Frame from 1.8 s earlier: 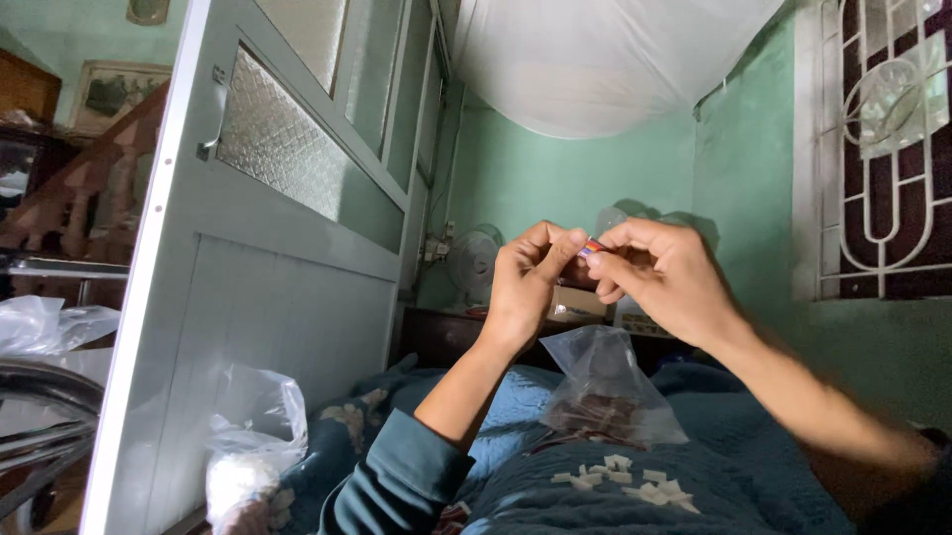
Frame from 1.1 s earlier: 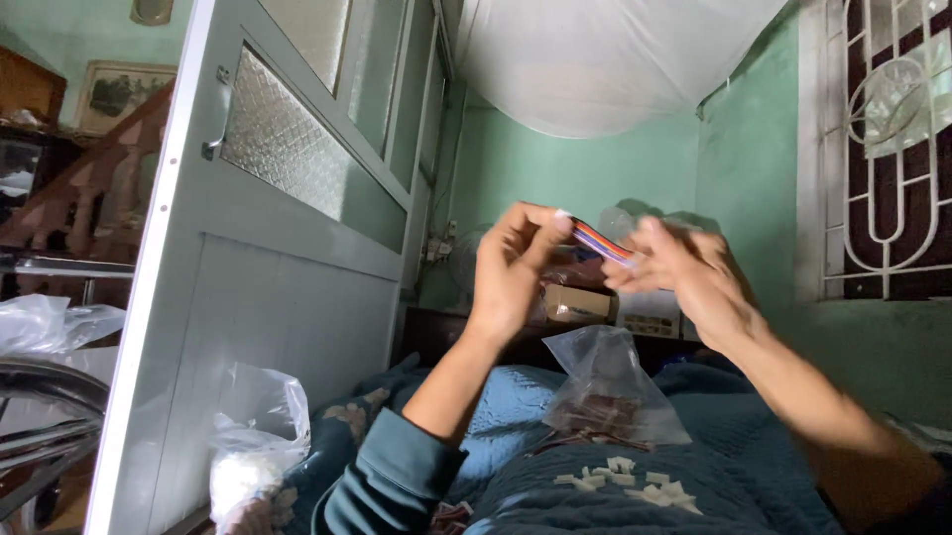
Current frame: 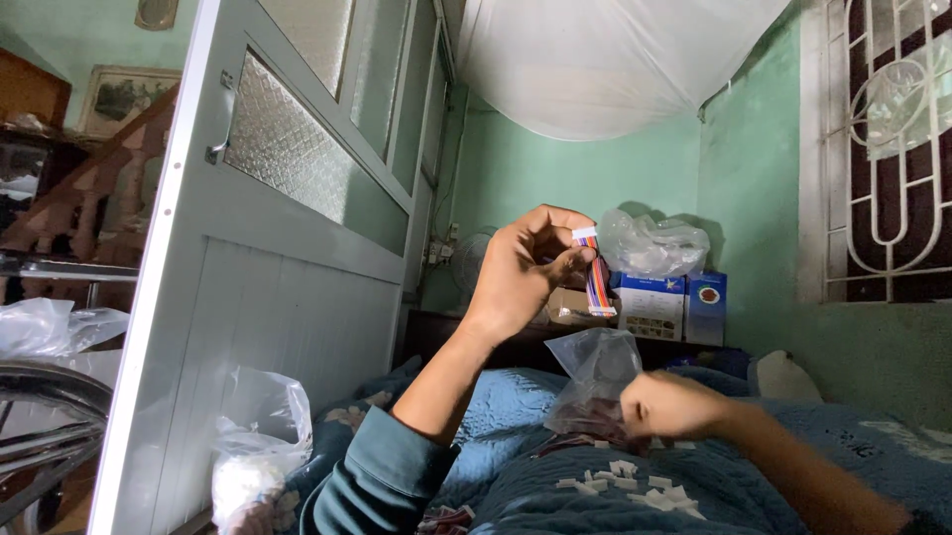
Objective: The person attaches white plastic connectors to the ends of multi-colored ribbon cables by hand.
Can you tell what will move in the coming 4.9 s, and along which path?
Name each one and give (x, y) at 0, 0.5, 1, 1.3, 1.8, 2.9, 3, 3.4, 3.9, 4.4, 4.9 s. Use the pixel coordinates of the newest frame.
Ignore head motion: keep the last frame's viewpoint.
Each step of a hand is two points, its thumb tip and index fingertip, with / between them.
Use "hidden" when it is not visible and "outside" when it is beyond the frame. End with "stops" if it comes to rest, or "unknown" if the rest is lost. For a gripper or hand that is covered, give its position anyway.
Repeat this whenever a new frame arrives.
multi-colored ribbon cable: (597, 278) (572, 290) hidden hidden hidden hidden hidden hidden hidden hidden hidden
multi-colored ribbon cable: hidden (629, 404) (638, 367) (635, 345) (631, 248) (618, 253) (619, 271) (621, 302) (635, 299) (616, 245) (596, 252)
left hand: (596, 255)/(592, 231) (573, 267)/(573, 243) (437, 496)/(458, 504) (632, 401)/(599, 328) (627, 327)/(622, 308) (626, 300)/(604, 250) (623, 313)/(601, 260) (613, 277)/(605, 252) (619, 247)/(613, 251) (628, 478)/(653, 473) (633, 478)/(647, 480)
right hand: (620, 430)/(636, 434) (647, 392)/(649, 404) (649, 356)/(651, 366) (653, 327)/(656, 344) (665, 253)/(660, 259) (610, 277)/(616, 279) (613, 274)/(621, 278) (611, 277)/(621, 282) (603, 277)/(618, 285) (618, 249)/(615, 248) (604, 257)/(605, 264)

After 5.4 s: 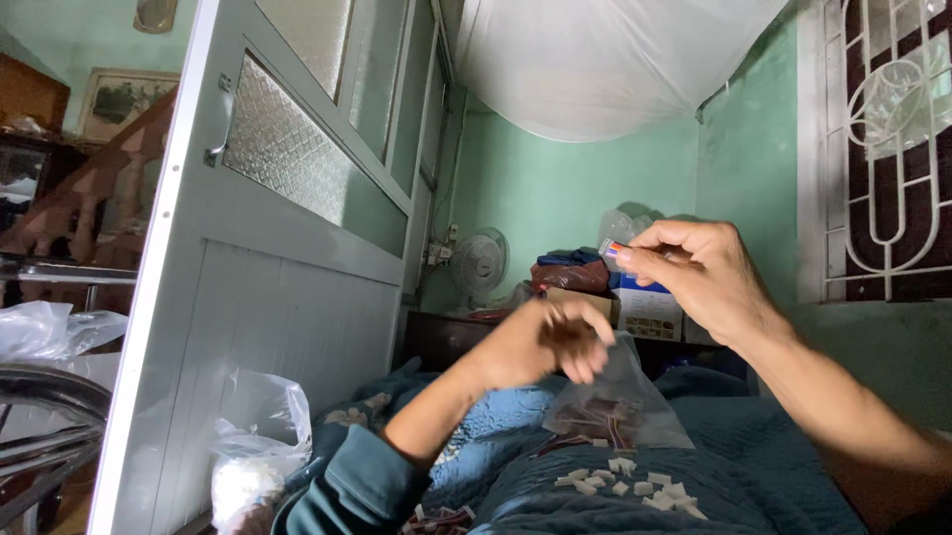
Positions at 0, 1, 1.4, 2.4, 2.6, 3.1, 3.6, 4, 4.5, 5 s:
white plastic connector: hidden (593, 238) (596, 241) (594, 249) (600, 249) (600, 249) (599, 247) (594, 239) (585, 232) (576, 225)
left hand: (592, 348)/(616, 339) (587, 237)/(594, 223) (590, 238)/(598, 225) (591, 258)/(597, 240) (600, 257)/(606, 239) (596, 256)/(604, 238) (601, 256)/(611, 238) (593, 234)/(595, 243) (599, 226)/(600, 244) (600, 228)/(601, 246)
right hand: (618, 256)/(624, 260) (615, 251)/(613, 253) (615, 249)/(615, 253) (614, 255)/(608, 266) (618, 255)/(618, 256) (621, 256)/(617, 266) (615, 258)/(614, 266) (599, 250)/(601, 253) (611, 232)/(608, 245) (607, 244)/(604, 258)

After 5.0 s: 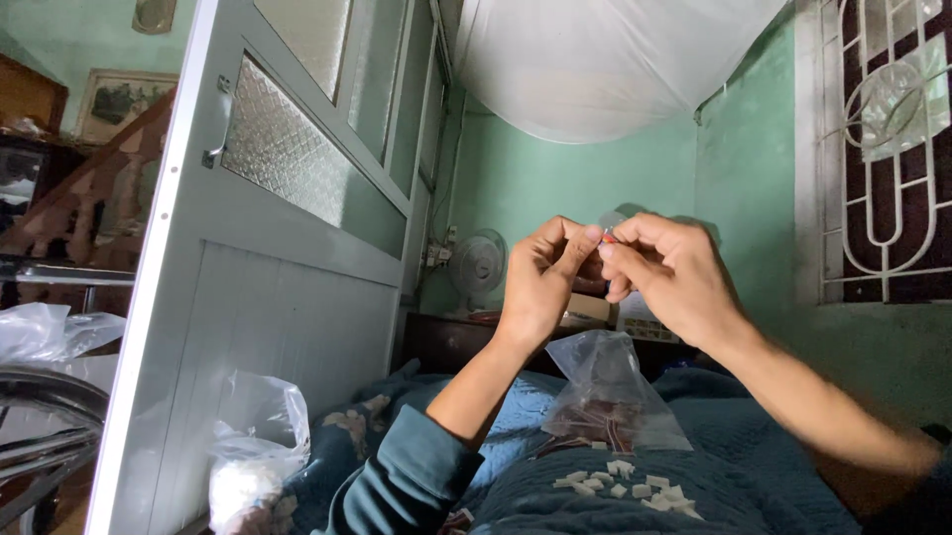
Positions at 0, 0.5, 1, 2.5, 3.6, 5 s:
multi-colored ribbon cable: (607, 239) (584, 268) (592, 278) hidden hidden hidden
multi-colored ribbon cable: hidden hidden hidden (627, 270) (646, 289) (614, 257)
left hand: (600, 230)/(600, 248) (570, 234)/(571, 222) (584, 246)/(587, 232) (624, 309)/(625, 301) (627, 234)/(621, 239) (621, 434)/(633, 426)
right hand: (607, 246)/(604, 260) (605, 437)/(628, 440) (642, 411)/(654, 424) (617, 266)/(629, 267) (618, 259)/(625, 266) (615, 261)/(616, 271)

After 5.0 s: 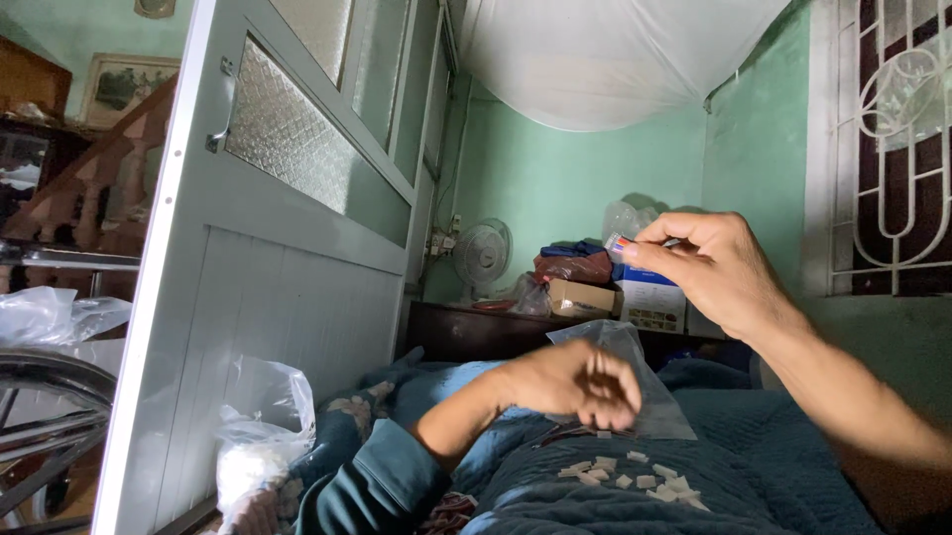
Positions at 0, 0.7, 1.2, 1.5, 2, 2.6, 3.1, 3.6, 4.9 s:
left hand: (625, 422)/(637, 415) (593, 238)/(596, 229) (595, 228)/(603, 218) (602, 232)/(607, 222) (605, 251)/(610, 225) (607, 255)/(609, 236) (608, 247)/(612, 227) (608, 249)/(614, 231) (604, 230)/(603, 244)

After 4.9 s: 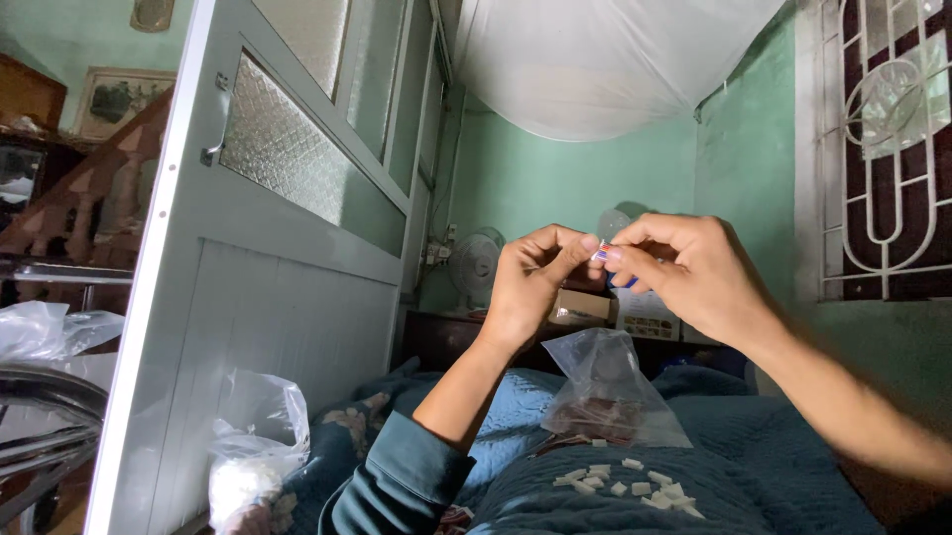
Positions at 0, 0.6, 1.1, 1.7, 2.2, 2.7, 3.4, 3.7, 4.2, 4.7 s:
multi-colored ribbon cable: (602, 256) (606, 248) (618, 243) (609, 256) (601, 288) (602, 286) (535, 340) hidden hidden hidden
multi-colored ribbon cable: hidden hidden hidden hidden hidden hidden (628, 324) (621, 282) (617, 219) (606, 233)
left hand: (597, 238)/(596, 252) (603, 230)/(603, 248) (609, 233)/(609, 253) (580, 222)/(576, 226) (595, 254)/(593, 234) (604, 257)/(597, 232) (560, 308)/(562, 300) (546, 348)/(537, 338) (611, 277)/(581, 258) (600, 270)/(598, 270)
right hand: (611, 252)/(604, 254) (614, 248)/(613, 256) (615, 251)/(614, 263) (634, 238)/(619, 270) (613, 445)/(626, 440) (620, 440)/(643, 440) (650, 340)/(641, 344) (619, 302)/(623, 306) (593, 243)/(609, 244) (592, 258)/(596, 255)

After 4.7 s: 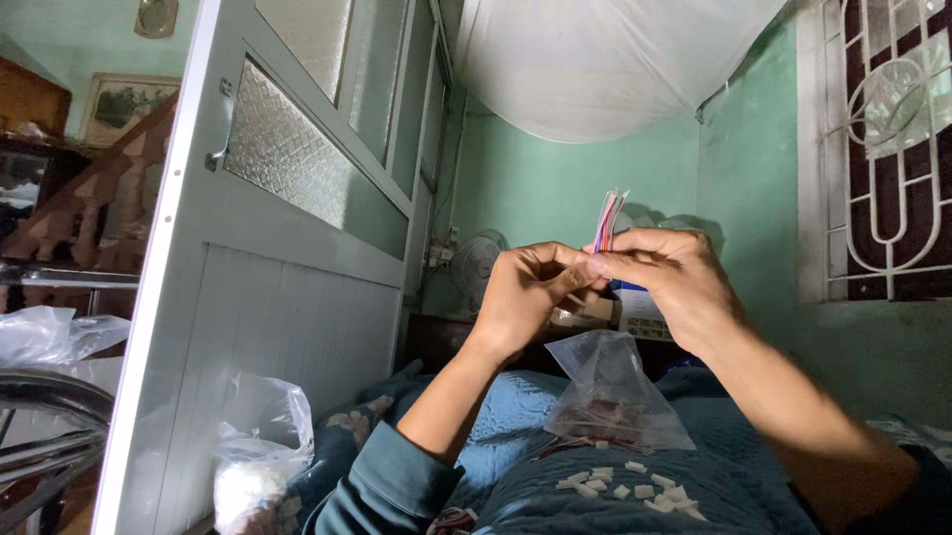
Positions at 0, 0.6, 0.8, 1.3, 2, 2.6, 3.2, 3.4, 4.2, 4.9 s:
multi-colored ribbon cable: (605, 235) (611, 257) (613, 275) (610, 290) (625, 294) (644, 293) (615, 236) (597, 254) (604, 260) (605, 260)
left hand: (600, 271)/(597, 271) (612, 298)/(609, 293) (616, 314)/(613, 308) (618, 252)/(613, 250) (622, 250)/(615, 244) (619, 240)/(609, 239) (640, 307)/(635, 283) (608, 478)/(632, 468) (626, 461)/(639, 456) (579, 256)/(574, 244)
right hand: (592, 260)/(596, 256) (594, 253)/(610, 257) (596, 251)/(613, 261) (596, 263)/(616, 276) (610, 267)/(620, 272) (611, 274)/(627, 280) (612, 234)/(614, 242) (603, 260)/(600, 263) (610, 264)/(611, 272) (602, 264)/(606, 267)

